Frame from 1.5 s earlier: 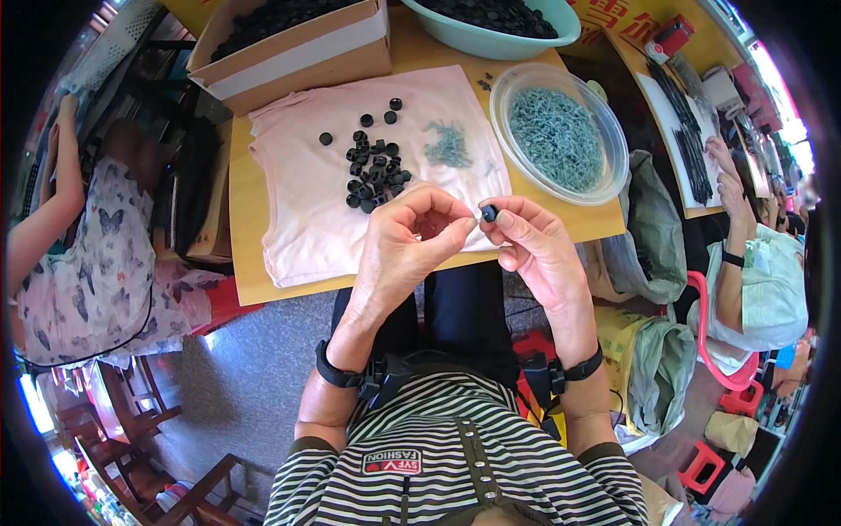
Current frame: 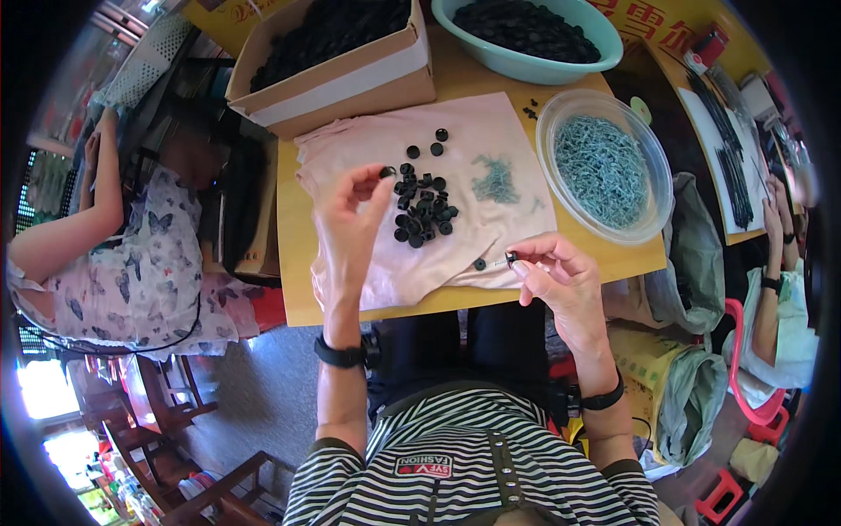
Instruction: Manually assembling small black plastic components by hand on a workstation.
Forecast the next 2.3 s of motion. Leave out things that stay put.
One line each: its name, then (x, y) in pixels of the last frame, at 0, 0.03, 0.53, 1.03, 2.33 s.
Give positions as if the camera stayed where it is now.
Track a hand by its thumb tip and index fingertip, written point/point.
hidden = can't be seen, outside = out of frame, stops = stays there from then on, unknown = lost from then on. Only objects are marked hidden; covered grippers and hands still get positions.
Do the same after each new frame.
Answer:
small black plastic part with blue insert: (511, 258) (512, 258) (535, 267) (548, 272) (511, 276)
small round black plastic cap: (388, 172) (393, 177) (495, 274) (505, 285) (495, 277)
left hand: (386, 185)/(379, 171) (392, 191)/(386, 176) (483, 287)/(480, 257) (497, 296)/(493, 269) (489, 297)/(484, 269)
right hand: (522, 269)/(513, 250) (523, 270)/(515, 250) (554, 273)/(534, 252) (569, 279)/(545, 258) (517, 293)/(523, 265)

